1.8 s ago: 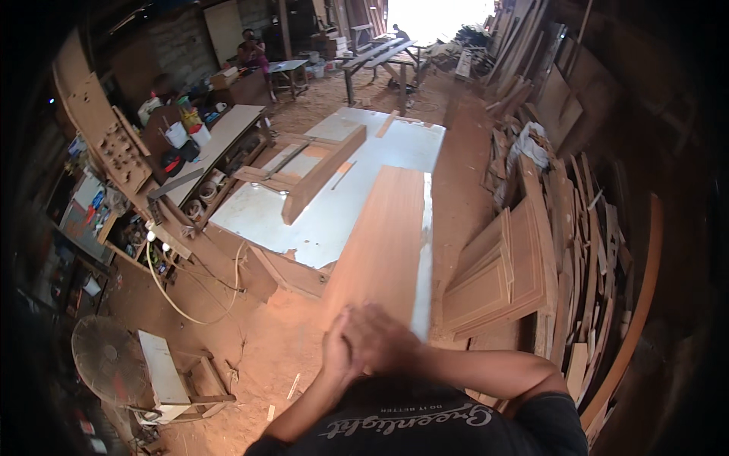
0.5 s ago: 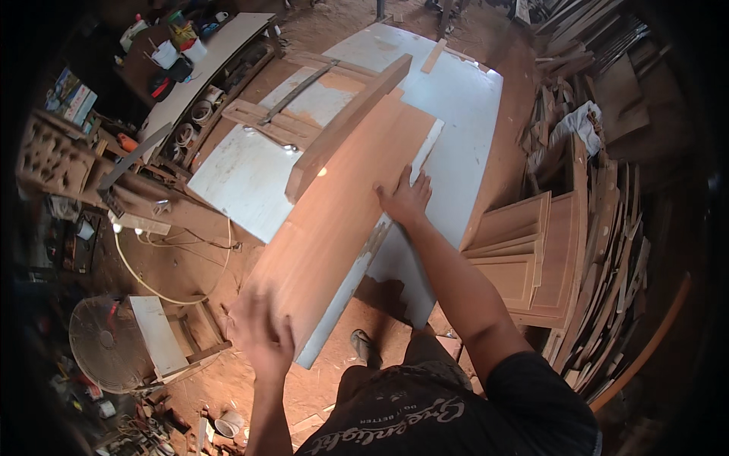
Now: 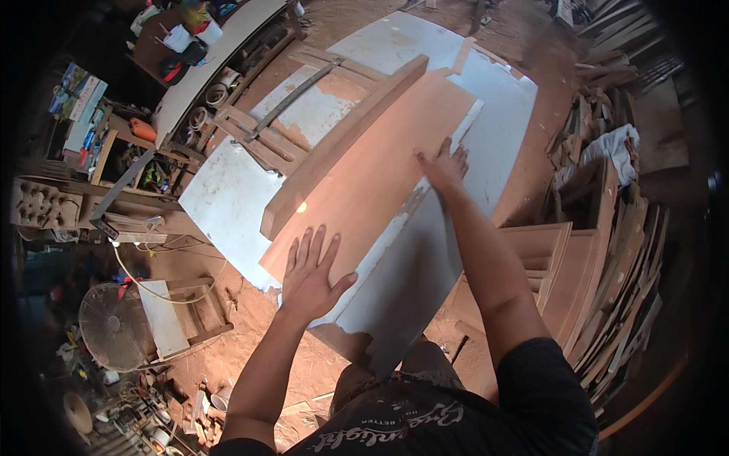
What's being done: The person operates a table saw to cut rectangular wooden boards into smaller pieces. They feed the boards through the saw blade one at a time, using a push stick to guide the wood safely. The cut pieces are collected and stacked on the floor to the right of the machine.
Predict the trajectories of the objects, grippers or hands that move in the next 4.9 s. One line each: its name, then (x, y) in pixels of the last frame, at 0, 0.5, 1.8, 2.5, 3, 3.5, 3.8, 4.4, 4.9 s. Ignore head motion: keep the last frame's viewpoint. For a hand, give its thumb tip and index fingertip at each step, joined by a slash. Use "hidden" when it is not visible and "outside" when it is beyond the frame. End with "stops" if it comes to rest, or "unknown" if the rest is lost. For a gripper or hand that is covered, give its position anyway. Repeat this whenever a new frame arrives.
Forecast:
long wooden panel: (370, 182) (416, 126) (439, 238) (281, 310) (307, 272) (349, 206) (387, 167) (452, 100) (472, 125)
left hand: (355, 277)/(335, 235) (412, 190)/(392, 158) (387, 362)/(406, 336) (207, 365)/(213, 351) (223, 334)/(223, 323) (337, 324)/(314, 274) (382, 261)/(358, 212) (450, 158)/(428, 121) (461, 215)/(448, 174)
right hand: (415, 153)/(451, 138) (446, 147)/(468, 136) (449, 277)/(442, 268) (311, 306)/(358, 273) (339, 248)/(385, 222) (387, 192)/(427, 171) (420, 149)/(454, 135) (452, 187)/(469, 171) (485, 200)/(481, 202)

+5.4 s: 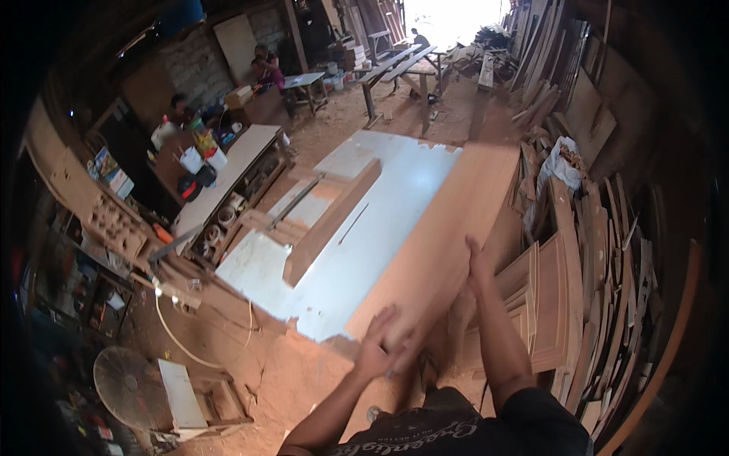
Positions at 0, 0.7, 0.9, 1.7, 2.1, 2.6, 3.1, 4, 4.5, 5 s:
long wooden panel: (439, 251) (241, 406) (265, 386) (313, 294) (348, 240) (387, 188) (409, 176) (306, 358) (287, 341) (324, 280)
left hand: (406, 342)/(395, 312) (149, 438)/(164, 421) (205, 434)/(212, 427) (268, 367)/(249, 355) (355, 312)/(330, 283) (392, 240)/(369, 219) (422, 226)/(398, 205) (251, 418)/(249, 407) (233, 398)/(241, 391) (308, 365)/(291, 333)
right hand: (467, 239)/(469, 233) (302, 385)/(271, 387) (317, 383)/(294, 360) (355, 269)/(395, 254) (378, 226)/(411, 213) (414, 211)/(432, 208) (444, 292)/(446, 291) (355, 323)/(384, 301) (324, 309)/(353, 289) (357, 261)/(383, 245)

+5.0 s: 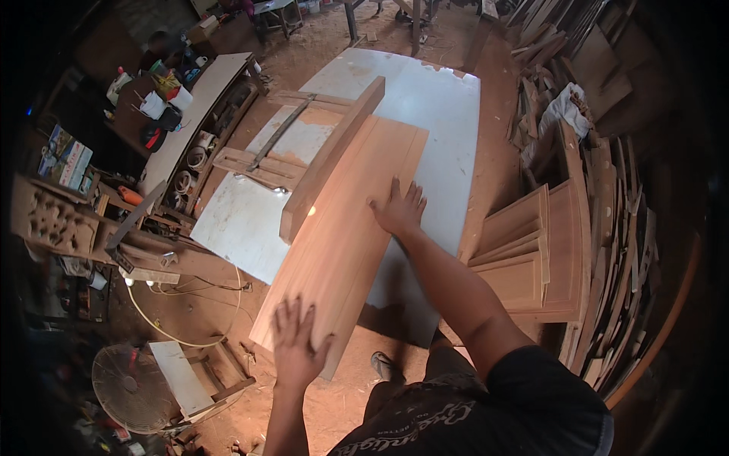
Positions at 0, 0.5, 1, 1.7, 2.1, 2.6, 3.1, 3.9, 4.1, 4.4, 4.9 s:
long wooden panel: (342, 234) (383, 147) (419, 97) (454, 178) (446, 201) (458, 217) (458, 217) (417, 239) (408, 247) (406, 239) (402, 224)
pair of thin wood strips: hidden hidden hidden hidden hidden (429, 178) (651, 341) hidden hidden hidden hidden
left hand: (327, 340)/(303, 304) (395, 231)/(360, 196) (417, 152)/(389, 128) (441, 266)/(415, 244) (401, 261)/(382, 256) (424, 243)/(415, 235) (512, 350)/(526, 321) (379, 334)/(365, 329) (368, 344)/(348, 338) (368, 337)/(347, 330) (410, 326)/(409, 325)
right hand: (370, 200)/(400, 179) (400, 136)/(422, 126) (473, 214)/(478, 202) (452, 243)/(455, 226) (449, 250)/(462, 237) (453, 231)/(458, 214) (589, 347)/(591, 340) (431, 307)/(434, 285) (420, 322)/(435, 297) (421, 315)/(440, 293) (430, 306)/(439, 290)

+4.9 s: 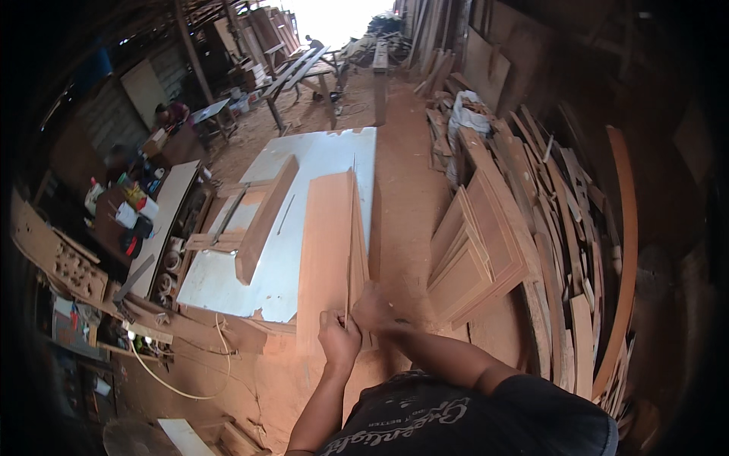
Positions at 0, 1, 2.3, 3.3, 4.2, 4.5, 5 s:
long wooden panel: (326, 256) (326, 256) (373, 276) (367, 233) (380, 230) (371, 262) (368, 266)
pair of thin wood strips, one white-faced: (354, 251) (414, 173) hidden hidden hidden hidden hidden
left hand: (346, 318)/(345, 317) (378, 315)/(371, 311) (314, 286)/(308, 266) (324, 221)/(310, 211) (332, 205)/(301, 190) (338, 236)/(320, 236) unknown
right hand: (361, 302)/(368, 289) (395, 271)/(419, 250) (483, 242)/(498, 236) (463, 212)/(477, 220) (509, 232)/(515, 227) (500, 252)/(503, 249) (492, 248)/(490, 240)

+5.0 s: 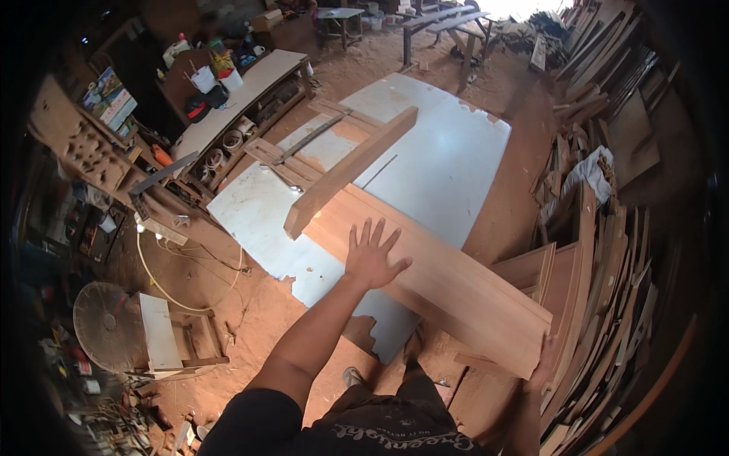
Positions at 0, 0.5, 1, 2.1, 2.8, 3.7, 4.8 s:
long wooden panel: (431, 277) (457, 237) (483, 219) (420, 299) (428, 307) hidden (460, 227)
short wood offcut: hidden hidden hidden hidden (566, 385) outside hidden
right hand: (547, 344)/(550, 332) (557, 313)/(556, 314) (564, 291)/(561, 289) (524, 377)/(517, 380) (560, 396)/(562, 384) (580, 446)/(594, 421) (551, 297)/(549, 304)

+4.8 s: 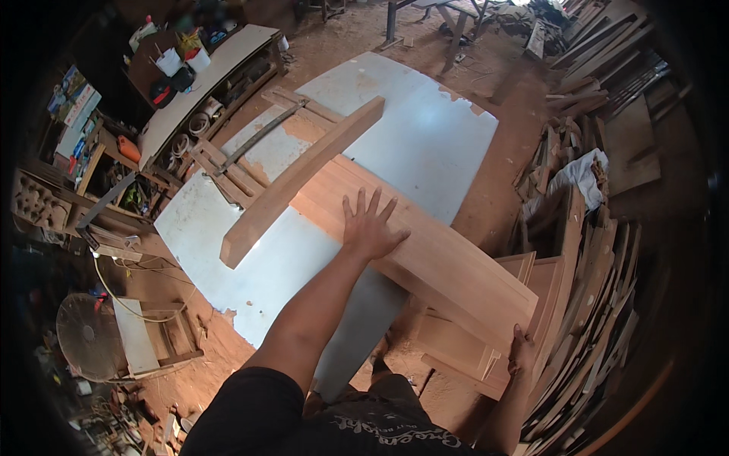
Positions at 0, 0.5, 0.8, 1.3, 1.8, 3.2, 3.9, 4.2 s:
long wooden panel: (419, 249) (444, 220) (437, 278) (389, 366) (387, 315) (545, 333) (482, 387) (482, 404)
left hand: (407, 232)/(393, 198) (434, 205)/(420, 174) (429, 276)/(414, 234) (369, 326)/(356, 279) (364, 279)/(348, 237) (487, 298)/(491, 270) (410, 374)/(416, 358) (389, 413)/(400, 399)
right hand: (519, 324)/(517, 327) (534, 295)/(528, 294) (555, 352)/(549, 339) (514, 394)/(515, 369) (516, 374)/(506, 358) (618, 420)/(617, 411) (494, 394)/(494, 396) (428, 421)/(428, 424)

